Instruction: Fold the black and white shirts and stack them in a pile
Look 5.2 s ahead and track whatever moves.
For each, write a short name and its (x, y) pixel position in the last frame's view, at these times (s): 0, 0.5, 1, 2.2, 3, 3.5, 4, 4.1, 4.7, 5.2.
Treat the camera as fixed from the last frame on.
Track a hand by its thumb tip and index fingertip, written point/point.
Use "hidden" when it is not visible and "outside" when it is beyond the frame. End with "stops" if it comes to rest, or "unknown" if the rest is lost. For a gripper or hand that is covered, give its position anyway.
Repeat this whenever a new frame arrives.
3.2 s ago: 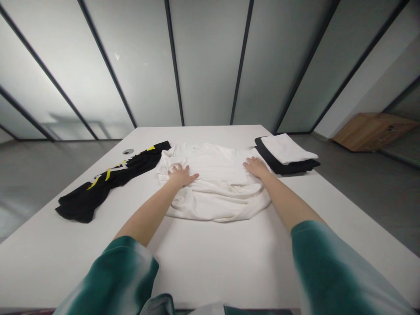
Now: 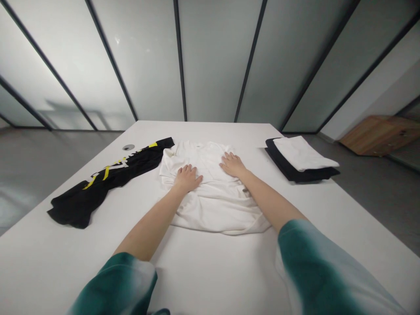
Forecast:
right hand: (221, 164)/(221, 159) (208, 166)/(211, 166) (223, 154)/(223, 152) (236, 175)/(237, 165) (242, 179)/(243, 170) stops

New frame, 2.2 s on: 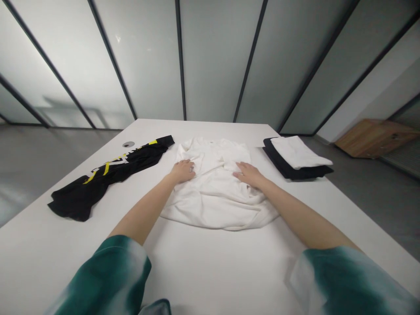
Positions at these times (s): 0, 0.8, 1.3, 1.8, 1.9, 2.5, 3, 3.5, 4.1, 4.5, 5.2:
white T-shirt: (214, 183) (209, 182) (209, 182) (209, 182) (210, 182) (211, 182) (211, 183) (212, 186) (211, 192) stops
left hand: (192, 173)/(194, 165) (146, 148)/(143, 149) unknown
right hand: (234, 172)/(235, 164) (240, 177)/(241, 168) (240, 176)/(241, 168) (240, 176)/(241, 168) (241, 176)/(242, 168) (240, 176)/(241, 168) (241, 176)/(243, 170) (245, 171)/(248, 173) (246, 173)/(246, 174) (246, 174)/(246, 173) (237, 161)/(242, 156)

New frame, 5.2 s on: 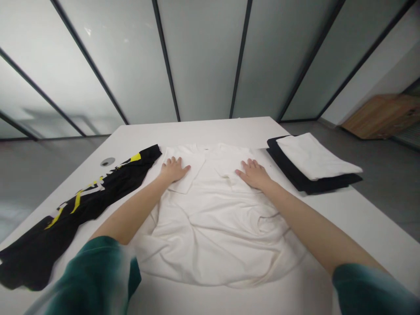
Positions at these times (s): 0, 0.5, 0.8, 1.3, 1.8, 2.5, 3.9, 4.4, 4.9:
white T-shirt: (211, 207) (213, 204) (214, 202) (213, 201) (213, 188) (214, 182) (212, 195) (214, 205) (215, 201)
left hand: (188, 166)/(179, 158) (191, 157)/(181, 151) (191, 161)/(184, 156) (185, 187)/(177, 175) (187, 173)/(181, 162) (164, 202)/(150, 197) (126, 241)/(133, 218) (131, 234)/(131, 217) (184, 197)/(174, 183)
right hand: (237, 170)/(243, 161) (231, 158)/(236, 150) (232, 158)/(234, 154) (240, 190)/(242, 177) (234, 174)/(237, 164) (269, 198)/(271, 191) (308, 226)/(300, 219) (328, 237)/(315, 227) (252, 198)/(257, 185)

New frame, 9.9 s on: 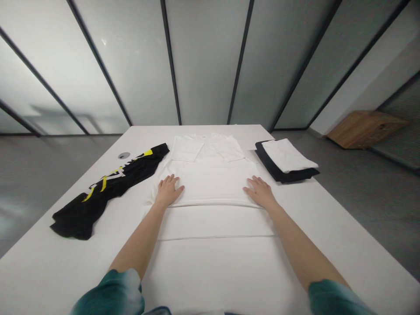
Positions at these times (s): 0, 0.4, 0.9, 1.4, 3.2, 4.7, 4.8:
white T-shirt: (212, 186) (212, 186) (212, 186) (212, 186) (210, 163) (210, 176) (210, 174)

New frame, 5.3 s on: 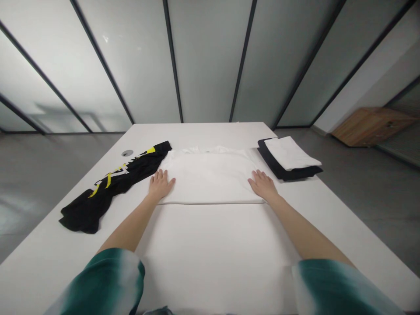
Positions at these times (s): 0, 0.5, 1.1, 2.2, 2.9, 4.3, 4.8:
white T-shirt: (211, 177) (214, 194) (214, 194) (213, 188) (214, 186) (208, 179) (218, 179)
left hand: (173, 179)/(166, 170) (170, 189)/(163, 184) (170, 168)/(171, 164) (169, 152)/(168, 149) (188, 175)/(183, 165) (195, 183)/(188, 173) (192, 170)/(190, 167)
right hand: (250, 180)/(253, 173) (264, 191)/(266, 191) (256, 170)/(256, 168) (254, 155)/(255, 151) (223, 202)/(228, 187) (224, 175)/(227, 165) (244, 169)/(250, 167)

